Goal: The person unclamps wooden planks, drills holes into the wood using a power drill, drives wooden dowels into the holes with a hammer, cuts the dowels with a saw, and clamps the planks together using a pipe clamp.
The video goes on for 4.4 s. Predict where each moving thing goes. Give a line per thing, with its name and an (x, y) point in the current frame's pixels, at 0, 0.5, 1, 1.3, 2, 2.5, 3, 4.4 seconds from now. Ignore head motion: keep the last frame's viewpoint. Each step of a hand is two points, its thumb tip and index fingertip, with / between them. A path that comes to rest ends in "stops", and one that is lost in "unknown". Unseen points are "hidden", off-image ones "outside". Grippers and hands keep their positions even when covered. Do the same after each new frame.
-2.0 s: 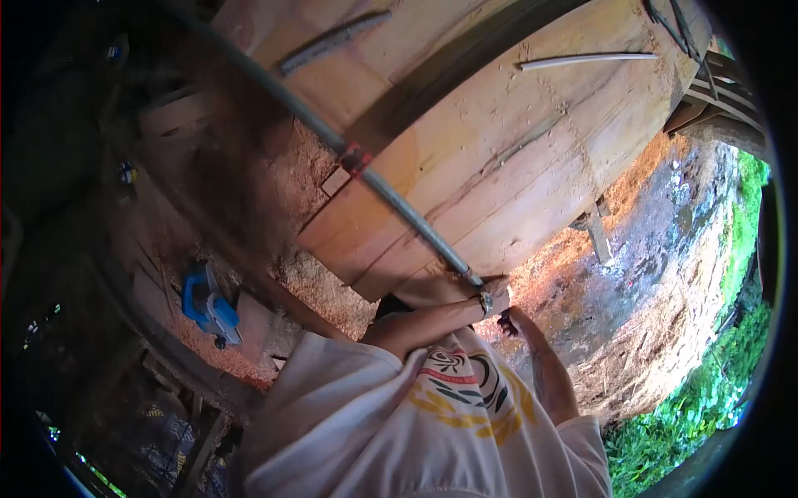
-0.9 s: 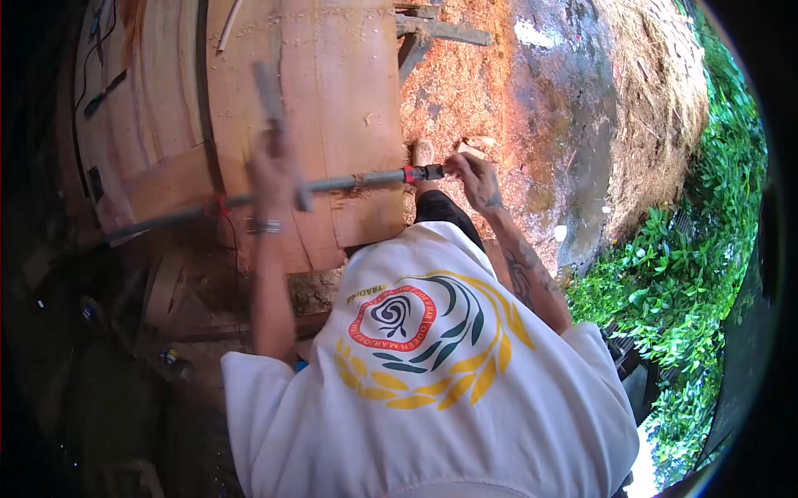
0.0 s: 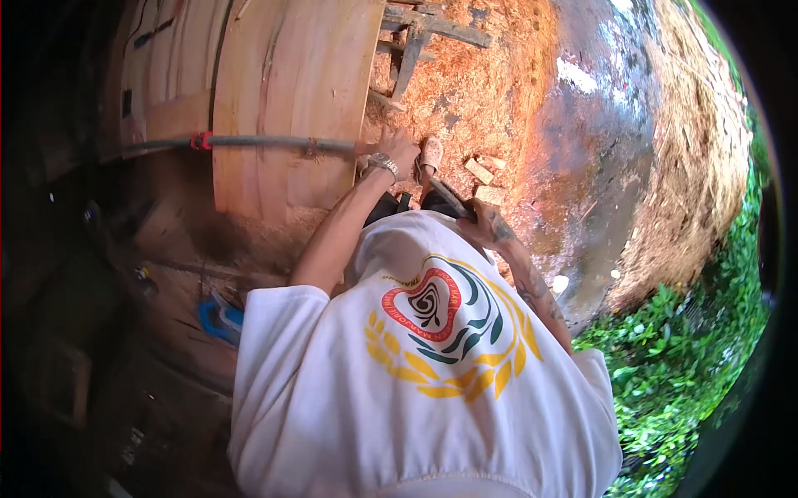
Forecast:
short dark metal pipe: (456, 203) (435, 209) (430, 190) (456, 194) (443, 161) (437, 171) (447, 121) (416, 209)
long pipe clamp with red jaws: (264, 141) (258, 144) (259, 139) (263, 140) (250, 140) (248, 139) (241, 141) (239, 149)
left hand: (404, 164)/(410, 156) (404, 158)/(410, 154) (410, 157)/(408, 149) (410, 157)/(408, 150) (414, 168)/(415, 155) (418, 170)/(414, 155) (411, 152)/(411, 152) (387, 164)/(385, 160)
right hand: (462, 222)/(468, 208) (425, 231)/(439, 226) (411, 201)/(424, 203) (441, 202)/(445, 203) (430, 173)/(442, 170) (435, 178)/(441, 171) (420, 83)/(431, 77) (400, 183)/(395, 203)

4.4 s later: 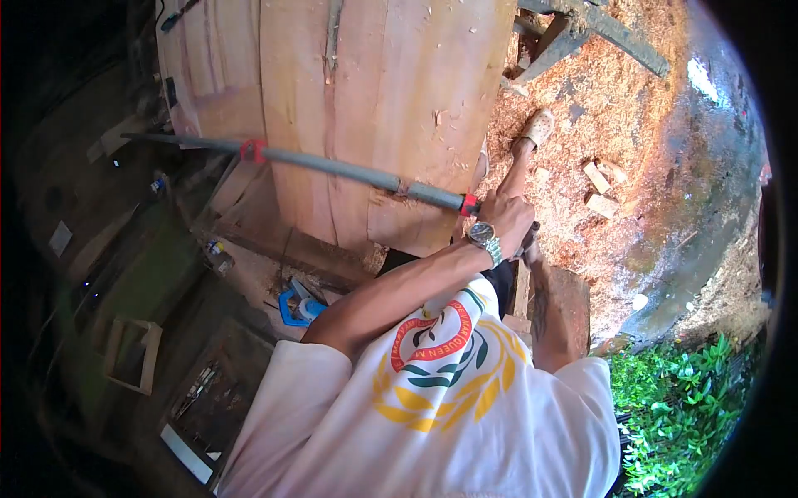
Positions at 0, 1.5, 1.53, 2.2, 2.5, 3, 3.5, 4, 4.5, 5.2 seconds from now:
short dark metal pipe: (530, 239) (597, 186) (593, 168) (515, 215) (514, 210) (501, 283) (528, 312) (549, 291) (574, 141) (589, 138)
long pipe clamp with red jaws: (318, 163) (299, 170) (301, 167) (303, 166) (301, 161) (314, 162) (302, 178) (292, 175) (292, 164) (308, 163)
left hand: (517, 231)/(516, 224) (520, 213)/(525, 195) (518, 212)/(524, 183) (501, 223)/(509, 211) (502, 226)/(510, 208) (498, 228)/(492, 215) (501, 223)/(498, 209) (500, 223)/(497, 211) (503, 222)/(503, 215) (369, 246)/(377, 238)
right hand: (520, 218)/(510, 238) (643, 118)/(634, 132) (630, 91)/(626, 109) (516, 173)/(513, 188) (523, 190)/(507, 204) (517, 293)/(493, 302) (523, 349)/(525, 329) (592, 324)/(585, 315) (596, 73)/(596, 88) (599, 85)/(593, 94)

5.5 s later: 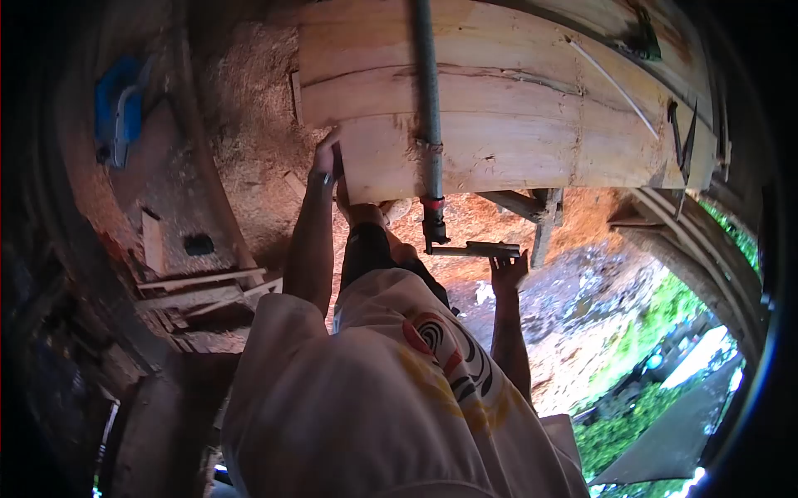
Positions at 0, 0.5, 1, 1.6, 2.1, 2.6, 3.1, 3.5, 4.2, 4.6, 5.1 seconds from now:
left hand: (336, 125)/(353, 121) (342, 129)/(343, 118) (340, 127)/(333, 115) (347, 137)/(339, 128) (356, 190)/(354, 179) (369, 253)/(375, 265) (330, 187)/(323, 180) (409, 133)/(392, 103) (472, 218)/(451, 208) (435, 219)/(423, 215) (462, 306)/(454, 306)
right hand: (528, 252)/(513, 245) (515, 267)/(514, 255) (516, 238)/(526, 235) (515, 250)/(524, 244) (526, 331)/(523, 331) (481, 323)/(476, 321) (555, 292)/(550, 288) (543, 290)/(539, 287) (618, 247)/(615, 256) (644, 218)/(641, 222) (673, 109)/(675, 101)

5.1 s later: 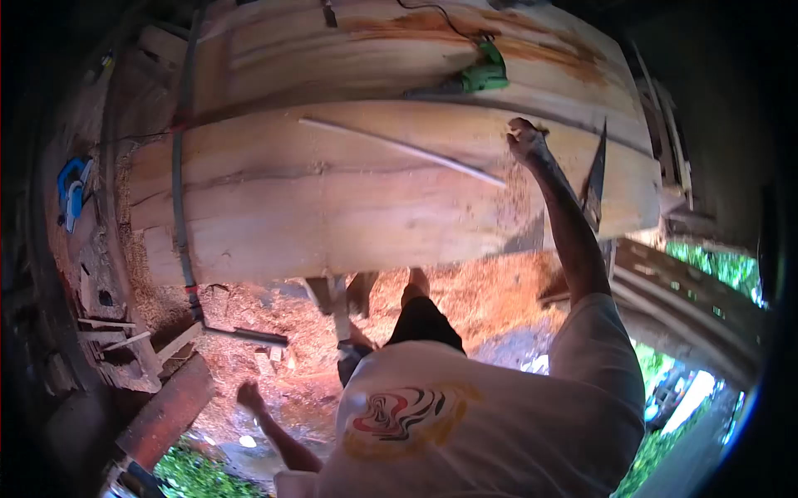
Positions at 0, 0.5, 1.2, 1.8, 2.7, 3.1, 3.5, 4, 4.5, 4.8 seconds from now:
green corded power drill: (479, 77) (474, 77) (397, 167) (191, 353) (94, 275) (80, 242) (82, 235) stops
left hand: (254, 384)/(248, 383) (383, 409)/(392, 401) (316, 419)/(312, 415) (222, 429)/(212, 422) (100, 294)/(82, 255) (76, 259)/(75, 219) (78, 250)/(78, 213) (80, 247)/(82, 210) stops
right hand: (511, 136)/(513, 123) (492, 91)/(470, 59) (436, 200)/(413, 151) (197, 382)/(206, 347) (91, 296)/(89, 273) (75, 260)/(76, 241) (76, 251)/(77, 235) (72, 242)/(73, 227) stops

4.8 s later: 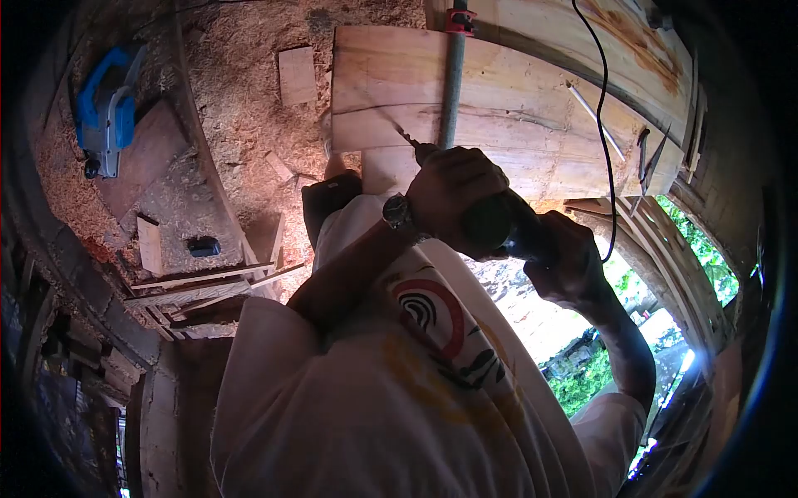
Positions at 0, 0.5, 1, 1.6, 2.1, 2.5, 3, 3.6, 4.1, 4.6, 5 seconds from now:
green corded power drill: (493, 218) (491, 225) (485, 231) (485, 226) (485, 217) (486, 211) (484, 205) (478, 200) (472, 199) (470, 196) (510, 270)
left hand: (500, 242)/(507, 186) (495, 250)/(501, 193) (483, 238)/(496, 205) (482, 232)/(493, 195) (483, 218)/(489, 190) (479, 199)/(483, 183) (475, 193)/(476, 180) (464, 184)/(465, 174) (452, 178)/(456, 162) (459, 207)/(455, 175) (511, 307)/(528, 252)
right hand: (537, 253)/(536, 234) (530, 253)/(529, 237) (527, 259)/(526, 242) (524, 255)/(530, 238) (530, 248)/(533, 230) (529, 245)/(529, 220) (527, 229)/(529, 216) (525, 220)/(526, 205) (521, 215)/(519, 199) (523, 222)/(523, 208) (549, 292)/(552, 270)

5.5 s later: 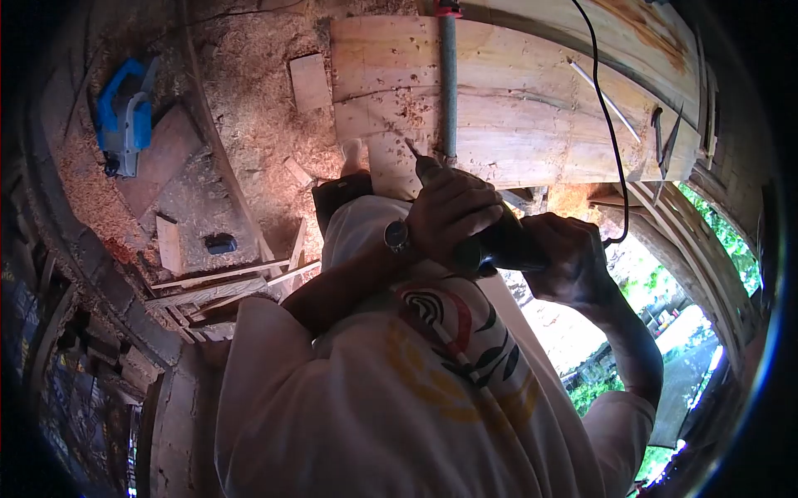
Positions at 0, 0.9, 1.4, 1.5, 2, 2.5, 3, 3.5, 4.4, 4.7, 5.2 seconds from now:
green corded power drill: (486, 234) (491, 220) (493, 219) (492, 218) (492, 220) (488, 223) (482, 218) (483, 210) (460, 185) (456, 178) (542, 221)
left hand: (496, 264)/(498, 210) (494, 252)/(498, 198) (500, 252)/(503, 195) (500, 252)/(503, 195) (500, 244)/(502, 194) (487, 227)/(490, 202) (480, 220)/(480, 202) (482, 219)/(483, 195) (444, 182)/(448, 162) (441, 187)/(443, 164) (518, 256)/(528, 212)
right hand: (530, 253)/(533, 236) (519, 246)/(526, 217) (520, 250)/(529, 219) (520, 248)/(530, 219) (530, 241)/(534, 225) (524, 242)/(526, 230) (517, 244)/(521, 229) (517, 234)/(521, 221) (497, 197)/(504, 187) (501, 192)/(498, 175) (585, 252)/(587, 224)

